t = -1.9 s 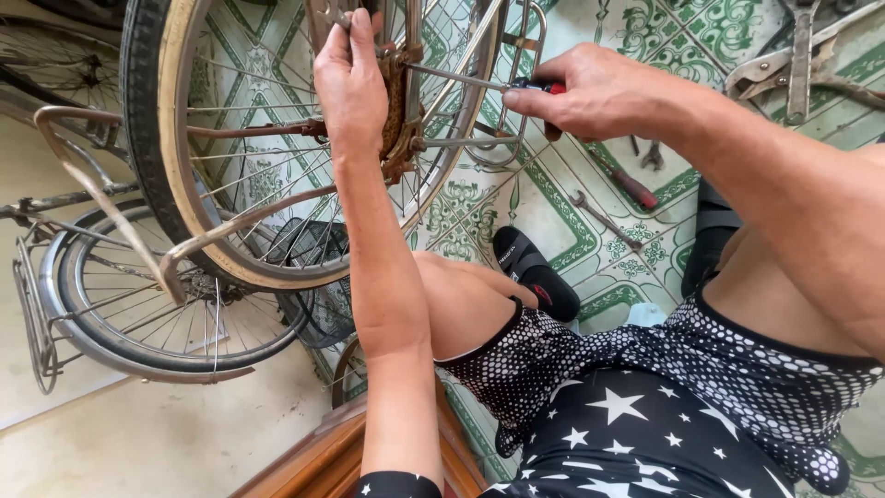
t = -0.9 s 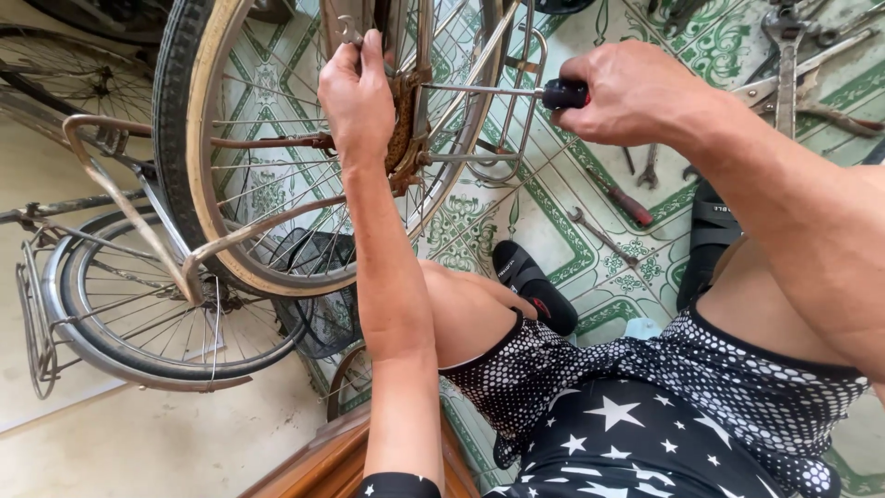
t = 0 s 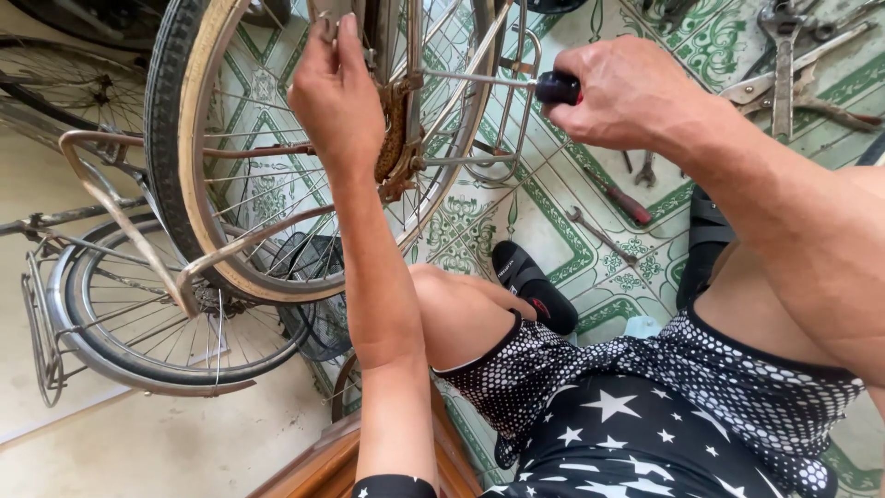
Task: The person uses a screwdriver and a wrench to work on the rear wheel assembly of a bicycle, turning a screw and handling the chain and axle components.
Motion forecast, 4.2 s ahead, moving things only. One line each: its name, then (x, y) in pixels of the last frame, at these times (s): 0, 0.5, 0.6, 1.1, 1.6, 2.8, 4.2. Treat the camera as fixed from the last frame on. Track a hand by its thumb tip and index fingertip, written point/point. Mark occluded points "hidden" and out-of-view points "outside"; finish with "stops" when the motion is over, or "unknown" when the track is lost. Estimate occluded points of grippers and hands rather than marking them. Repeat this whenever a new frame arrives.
screwdriver with black and red handle: (528, 84) (530, 105) (535, 100) (510, 55) (501, 84) outside outside
left hand: (343, 25)/(358, 30) (352, 53)/(365, 59) (350, 62)/(356, 66) (426, 11)/outside (384, 34)/(374, 16) (408, 106)/(406, 118) (370, 63)/(358, 57)
right hand: (558, 106)/(573, 93) (561, 123)/(581, 117) (557, 121)/(581, 102) (503, 74)/(517, 75) (466, 101)/(472, 112) outside outside

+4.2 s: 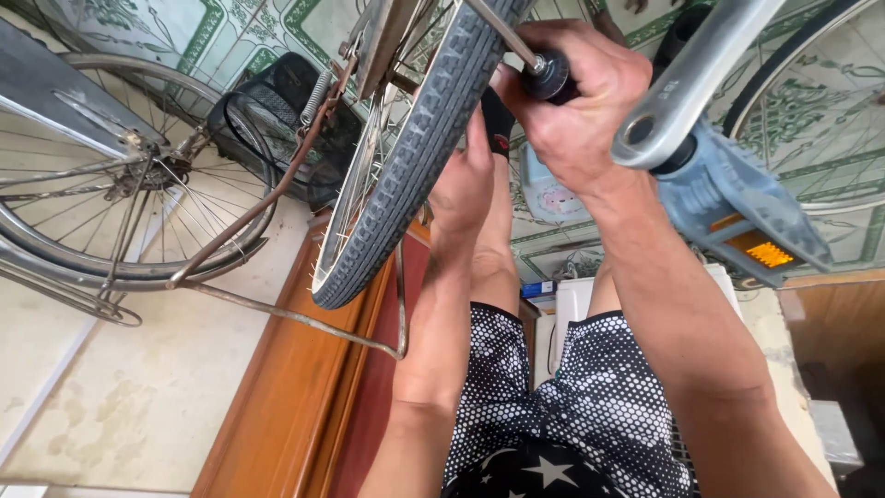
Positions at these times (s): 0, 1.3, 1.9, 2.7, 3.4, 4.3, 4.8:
screwdriver with black and red handle: (534, 65) (569, 32) (573, 51) (572, 37) (589, 28) (615, 27) (585, 29)
left hand: (472, 101)/(452, 78) (488, 106)/(471, 84) (497, 105)/(479, 83) (503, 89)/(483, 65) (500, 77)/(484, 67) (493, 68)/(454, 20) (487, 65)/(449, 21)
right hand: (505, 74)/(517, 43) (520, 50)/(550, 8) (542, 52)/(562, 17) (537, 41)/(562, 9) (547, 35)/outside (560, 21)/(577, 32) (519, 56)/(538, 33)

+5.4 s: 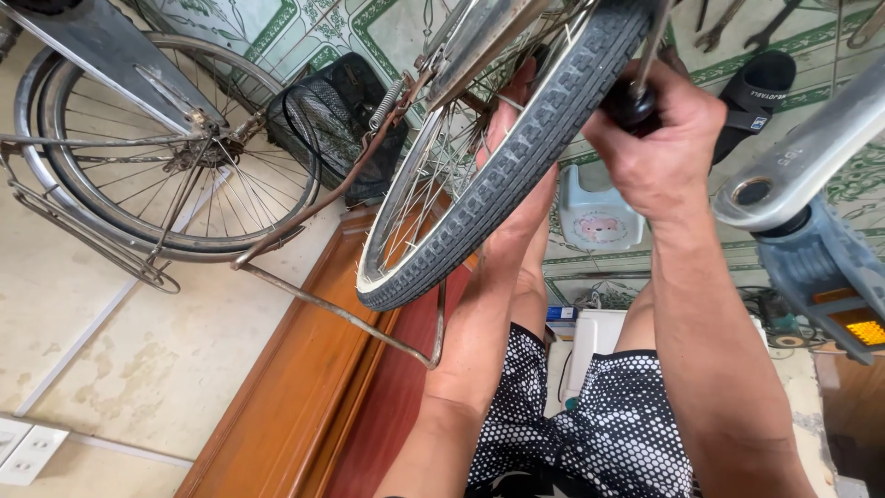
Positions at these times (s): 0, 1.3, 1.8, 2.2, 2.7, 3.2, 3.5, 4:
screwdriver with black and red handle: (639, 89) (637, 90) (621, 85) (632, 84) (624, 91) (633, 88) (641, 81) (677, 82)
left hand: (554, 111)/(522, 60) (546, 123)/(520, 69) (544, 117)/(540, 102) (556, 116)/(528, 87) (553, 114)/(541, 86) (569, 108)/(539, 70) (577, 106)/(550, 78) (576, 119)/(549, 86)
right hand: (581, 104)/(602, 75) (588, 100)/(615, 78) (576, 94)/(609, 60) (585, 92)/(617, 56) (590, 100)/(622, 54) (597, 97)/(640, 62) (608, 76)/(631, 67) (634, 88)/(665, 58)

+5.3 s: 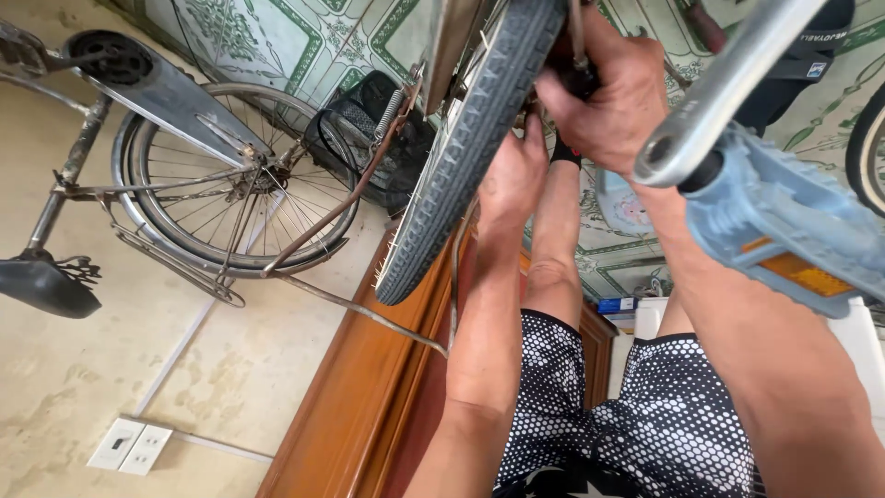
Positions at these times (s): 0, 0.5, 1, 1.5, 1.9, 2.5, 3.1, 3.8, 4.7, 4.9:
screwdriver with black and red handle: (581, 62) (571, 67) (571, 70) (563, 62) (606, 81) (632, 152) (635, 163) (614, 160) (616, 148) (615, 143)
left hand: (539, 115)/(508, 89) (536, 110)/(524, 105) (522, 98)/(493, 72) (516, 93)/(501, 74) (510, 83)/(502, 64) (500, 84)/(494, 72) (507, 80)/(499, 74) (507, 82)/(490, 68) (493, 87)/(472, 69) (496, 89)/(479, 64)
right hand: (543, 73)/(555, 52) (534, 88)/(539, 57) (529, 99)/(549, 53) (531, 69)/(544, 57) (570, 105)/(599, 70) (638, 187)/(627, 141) (641, 187)/(631, 148) (635, 180)/(621, 174) (640, 167)/(634, 149) (644, 161)/(633, 147)

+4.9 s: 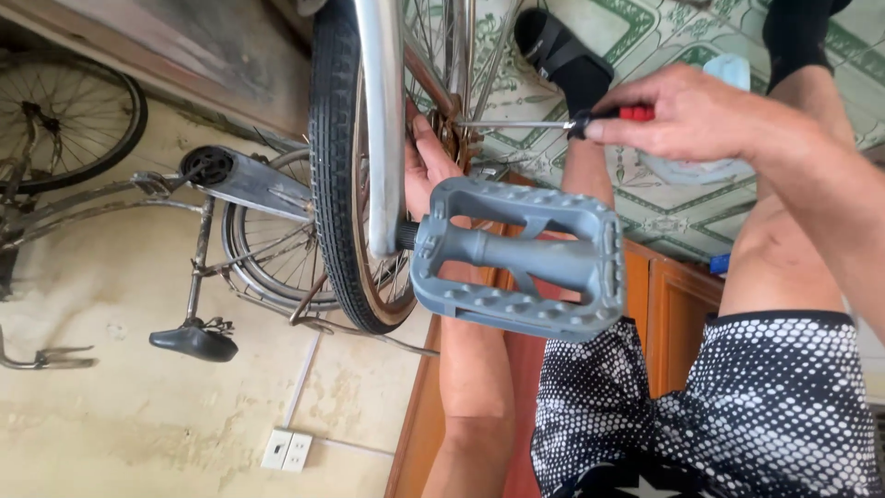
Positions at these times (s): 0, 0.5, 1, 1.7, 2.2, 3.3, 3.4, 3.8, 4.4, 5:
screwdriver with black and red handle: (570, 125) (575, 117) (581, 109) (492, 135) (513, 130) (412, 174) (417, 156) (422, 132) (413, 136) (413, 128)
left hand: (422, 124)/(408, 104) (477, 175)/(424, 141) (500, 193)/(445, 144) (442, 126)/(436, 114) (438, 129)/(425, 122) (431, 133)/(438, 125) (439, 132)/(446, 123) (425, 150)/(397, 137) (420, 149)/(392, 131) (426, 148)/(412, 140)
right hand: (599, 137)/(599, 118) (597, 134)/(596, 102) (602, 125)/(607, 90) (600, 151)/(593, 140) (595, 151)/(599, 135) (387, 168)/(381, 147) (387, 156)/(402, 145) (402, 138)/(413, 145) (392, 138)/(412, 149) (396, 129)/(406, 141)

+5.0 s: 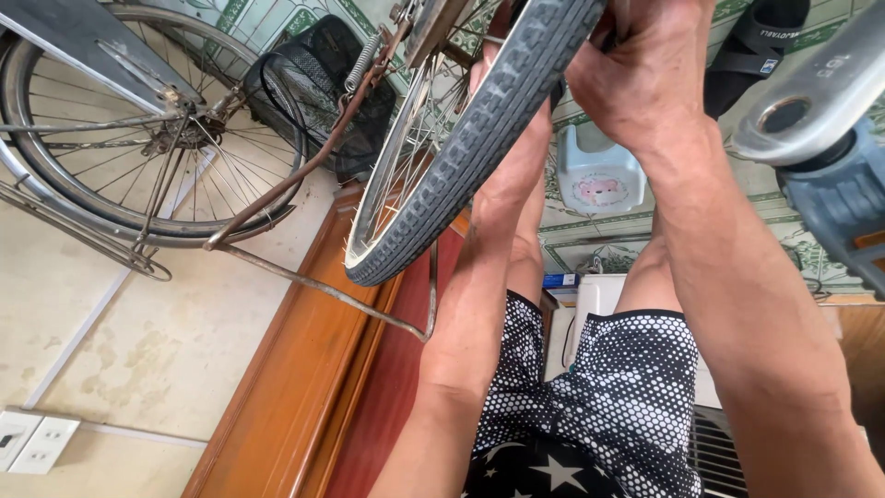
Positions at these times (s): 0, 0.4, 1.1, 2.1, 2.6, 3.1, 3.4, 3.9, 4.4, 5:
screwdriver with black and red handle: (608, 30) (610, 36) (638, 35) (688, 143) (661, 109) (640, 86) (636, 86) (623, 89) stops
small metal screw: hidden hidden hidden hidden (662, 51) (623, 28) (618, 29) (591, 45) (581, 53) (593, 44)
left hand: (536, 70)/(520, 52) (546, 82)/(538, 66) (527, 93)/(525, 63) (546, 121)/(522, 78) (555, 121)/(523, 65) (553, 108)/(531, 89) (536, 116)/(537, 95) (542, 104)/(525, 87) (541, 102)/(526, 79) (545, 91)/(530, 70)
right hand: (573, 21)/(585, 42) (561, 21)/(589, 22) (572, 30)/(591, 3) (716, 79)/(689, 80) (639, 69)/(670, 26) (603, 51)/(625, 6) (596, 49)/(615, 12) (577, 64)/(602, 24) (575, 69)/(592, 19) (582, 70)/(602, 31)

